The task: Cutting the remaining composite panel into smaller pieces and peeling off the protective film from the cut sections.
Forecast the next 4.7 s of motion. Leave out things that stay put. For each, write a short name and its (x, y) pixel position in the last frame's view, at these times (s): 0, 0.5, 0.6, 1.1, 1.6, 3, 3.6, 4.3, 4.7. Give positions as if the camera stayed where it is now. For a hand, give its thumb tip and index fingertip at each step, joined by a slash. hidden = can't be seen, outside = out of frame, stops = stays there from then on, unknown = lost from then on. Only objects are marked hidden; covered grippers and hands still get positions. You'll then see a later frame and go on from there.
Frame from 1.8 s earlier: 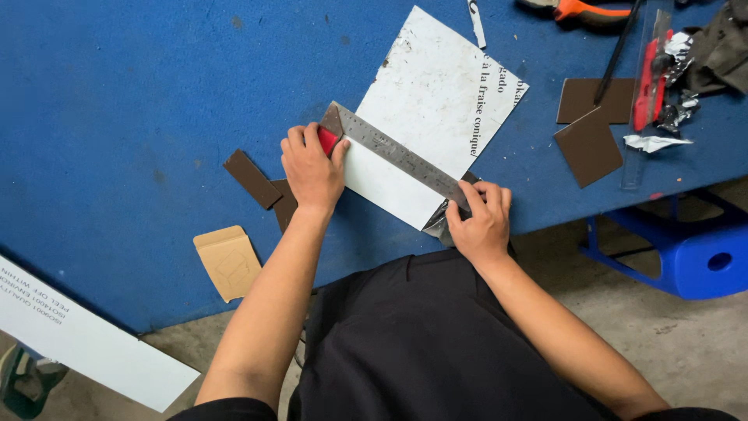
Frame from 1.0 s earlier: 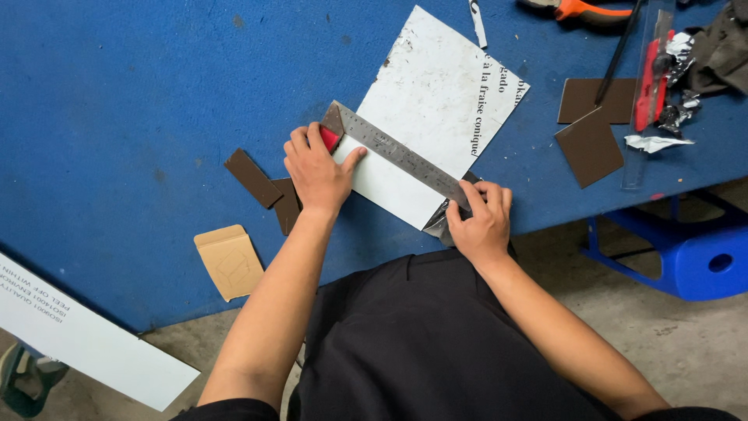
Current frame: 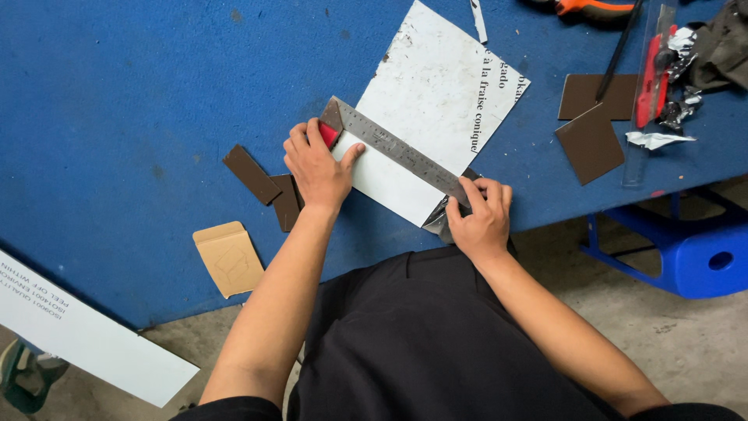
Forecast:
red utility knife: (649, 81) (649, 81) (649, 81) (649, 81) (649, 81) (649, 81) (649, 86) (486, 113) (369, 123)
clear plastic ruler: (647, 98) (647, 98) (647, 98) (647, 98) (647, 98) (645, 69) (627, 70) stops
left hand: (363, 147)/(316, 122) (364, 147)/(316, 123) (364, 147)/(315, 121) (436, 189)/(387, 132) (433, 198)/(392, 143) (422, 194)/(403, 162) (434, 205)/(404, 162) (408, 144)/(381, 135) (399, 156)/(377, 132)
right hand: (455, 197)/(460, 182) (455, 198)/(460, 181) (455, 199)/(460, 181) (466, 207)/(477, 187) (502, 199)/(510, 181) (667, 16)/outside (643, 65)/(668, 60) (469, 127)/(479, 107) (375, 130)/(389, 119)

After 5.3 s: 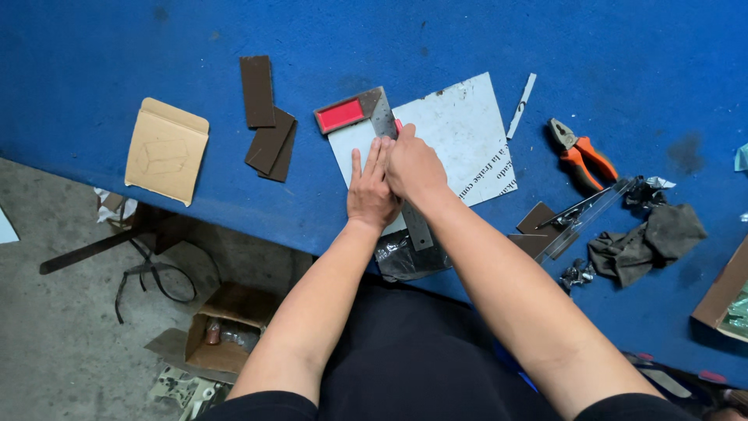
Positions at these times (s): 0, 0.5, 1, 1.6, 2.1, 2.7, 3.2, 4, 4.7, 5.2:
red utility knife: (401, 132) (400, 136) (408, 153) (413, 169) (418, 185) (424, 202) (429, 217) (436, 237) (439, 248) (597, 257)
left hand: (397, 178)/(394, 144) (398, 178)/(395, 145) (400, 169)/(399, 149) (402, 168)/(399, 147) (402, 167)/(399, 147) (402, 167)/(399, 148) (402, 167)/(398, 148) (403, 166)/(399, 148) (403, 165)/(399, 148) (387, 134)/(382, 99)
right hand: (391, 141)/(403, 147) (396, 148)/(406, 152) (402, 164)/(412, 168) (409, 180)/(419, 183) (413, 199)/(422, 200) (418, 215)/(428, 216) (423, 229)/(433, 230) (429, 249)/(439, 246) (431, 258)/(441, 257) (581, 248)/(596, 249)

